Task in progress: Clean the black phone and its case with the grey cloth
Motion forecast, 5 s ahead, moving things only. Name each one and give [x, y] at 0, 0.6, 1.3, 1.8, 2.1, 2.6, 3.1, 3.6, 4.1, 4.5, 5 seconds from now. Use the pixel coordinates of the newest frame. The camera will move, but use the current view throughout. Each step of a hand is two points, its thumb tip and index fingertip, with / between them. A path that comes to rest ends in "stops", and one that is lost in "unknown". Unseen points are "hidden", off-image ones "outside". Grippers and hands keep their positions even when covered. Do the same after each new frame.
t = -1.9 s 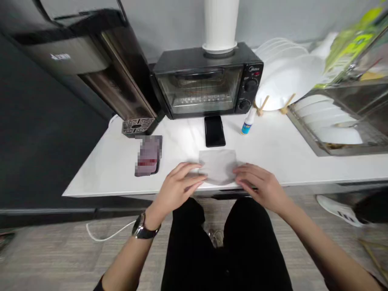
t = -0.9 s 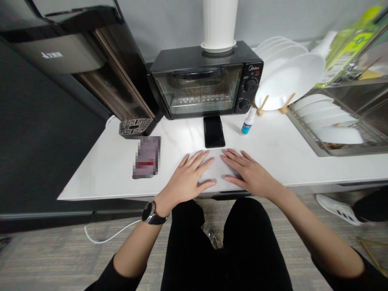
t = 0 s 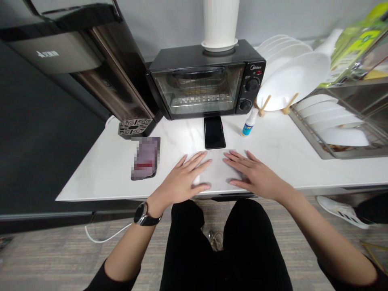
small white and blue spray bottle: [250, 122] [250, 122] [244, 121] [227, 123] [229, 125] [233, 121] [233, 131] [227, 146] [226, 146] [227, 145] [230, 130]
small clear bottle cap: [254, 112] [254, 112] [243, 114] [219, 118] [223, 121] [214, 114] [211, 112] [209, 111] [211, 111] [211, 112] [222, 122]
left hand: [210, 188]/[213, 161] [215, 190]/[217, 160] [219, 131]/[220, 113] [223, 120]/[223, 118] [223, 119]/[225, 119] [213, 114]/[218, 112] [210, 110]/[213, 108] [209, 109]/[212, 106] [210, 109]/[213, 106] [211, 109]/[214, 106] [228, 126]/[231, 115]
right hand: [231, 183]/[223, 159] [223, 185]/[215, 160] [237, 123]/[239, 119] [221, 124]/[221, 124] [219, 125]/[219, 122] [226, 119]/[230, 130] [227, 120]/[233, 141] [218, 149]/[230, 148] [217, 149]/[230, 148] [218, 149]/[231, 149] [220, 129]/[223, 133]

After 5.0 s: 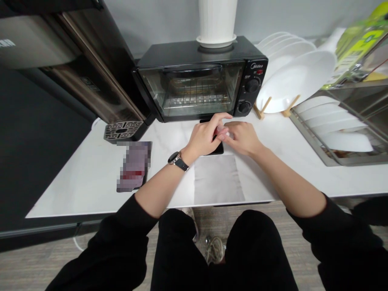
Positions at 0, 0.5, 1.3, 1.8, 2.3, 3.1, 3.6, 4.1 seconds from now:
black phone: [213, 140] [213, 140] [214, 137] [211, 131] [214, 132] [219, 128] stops
translucent black-edged phone case: hidden hidden [213, 139] [212, 133] [214, 133] [220, 130] stops
small white and blue spray bottle: [228, 134] [228, 129] [251, 121] [248, 118] [251, 118] [255, 115] [257, 112] [257, 112]
small clear bottle cap: [220, 126] [220, 125] [254, 113] [252, 110] [256, 109] [258, 106] stops
left hand: [226, 131]/[230, 118] [225, 132]/[229, 116] [220, 128]/[217, 116] [212, 134]/[207, 121] [216, 144]/[210, 126] [217, 142]/[220, 116] [216, 145]/[220, 120] [217, 144]/[221, 115]
right hand: [218, 133]/[221, 137] [221, 129]/[228, 138] [257, 96]/[247, 120] [257, 98]/[243, 116] [272, 97]/[249, 112] [235, 107]/[225, 111] [234, 110]/[227, 122] [237, 107]/[227, 118]

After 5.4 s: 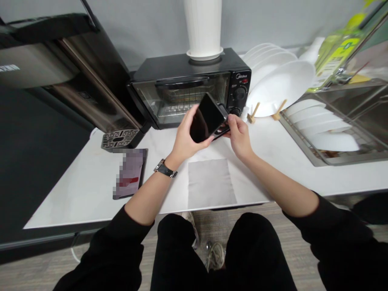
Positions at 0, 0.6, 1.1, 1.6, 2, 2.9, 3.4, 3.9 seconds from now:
grey cleaning cloth: [210, 182] [210, 182] [210, 182] [210, 182] [214, 184] [201, 176] [203, 180] [201, 186]
black phone: [206, 120] [200, 124] [198, 144] [195, 143] [203, 143] stops
translucent black-edged phone case: [218, 127] [217, 157] [212, 155] [207, 152] [183, 177] [208, 177] [210, 178] [210, 180]
left hand: [216, 139]/[200, 104] [206, 137]/[203, 114] [206, 151]/[214, 143] [195, 139]/[198, 130] [175, 177]/[175, 165] [203, 197]/[192, 162] [203, 197]/[195, 163] [201, 197]/[194, 165]
right hand: [230, 114]/[221, 122] [222, 121]/[218, 136] [214, 124]/[211, 138] [218, 120]/[213, 133] [224, 171]/[223, 170] [204, 198]/[200, 178] [200, 205]/[204, 178] [200, 204]/[201, 183]

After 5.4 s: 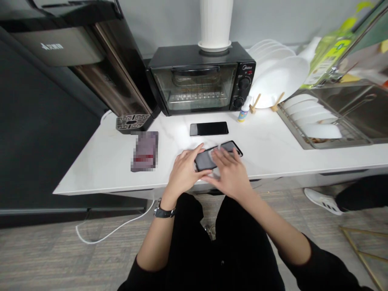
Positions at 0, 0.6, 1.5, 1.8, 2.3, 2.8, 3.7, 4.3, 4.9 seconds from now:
grey cleaning cloth: [217, 154] [208, 158] [224, 148] [222, 148] [214, 152] [218, 153] [214, 154] [228, 150] [218, 151]
right hand: [200, 179]/[210, 153] [204, 187]/[201, 164] [218, 161]/[218, 145] [215, 166]/[219, 146] [214, 177]/[210, 154] [216, 168]/[216, 152] [205, 175]/[209, 154] [220, 164]/[223, 149] [203, 173]/[212, 150]

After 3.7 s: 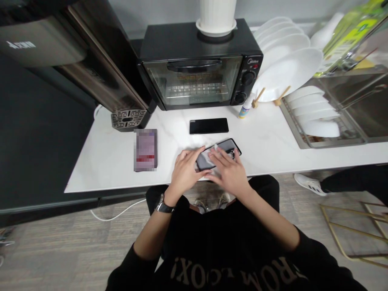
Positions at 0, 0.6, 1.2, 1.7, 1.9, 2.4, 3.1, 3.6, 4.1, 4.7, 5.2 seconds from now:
grey cleaning cloth: [214, 154] [227, 151] [218, 152] [214, 153] [204, 159] [211, 159] [200, 165] [202, 163] [201, 163] [200, 164] [208, 162]
left hand: [210, 170]/[205, 147] [212, 171]/[206, 147] [210, 170]/[206, 146] [210, 170]/[206, 147] [208, 170]/[205, 148] [211, 170]/[205, 148] [206, 168]/[204, 149] [207, 168]/[206, 147] [207, 168]/[205, 147] [203, 166]/[203, 145] [211, 171]/[205, 145]
right hand: [205, 175]/[208, 154] [220, 165]/[222, 149] [204, 173]/[212, 150] [202, 174]/[211, 152] [198, 179]/[202, 158] [207, 181]/[207, 158] [192, 187]/[198, 161] [193, 184]/[199, 161] [191, 192]/[198, 161] [189, 193]/[195, 165] [203, 191]/[204, 166]

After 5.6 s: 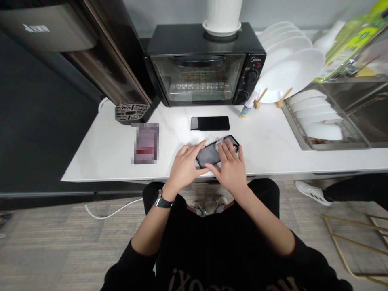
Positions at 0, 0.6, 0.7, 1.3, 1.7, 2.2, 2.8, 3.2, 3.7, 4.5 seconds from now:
grey cleaning cloth: [221, 145] [224, 145] [202, 156] [203, 160] [205, 154] [201, 157] [206, 155] [207, 154] [211, 150] [223, 144]
right hand: [205, 165]/[216, 145] [207, 162]/[218, 144] [193, 175]/[200, 155] [195, 179]/[198, 160] [193, 173]/[203, 154] [192, 178]/[198, 158] [200, 170]/[206, 152] [201, 171]/[205, 153] [205, 166]/[208, 152] [209, 166]/[222, 145]

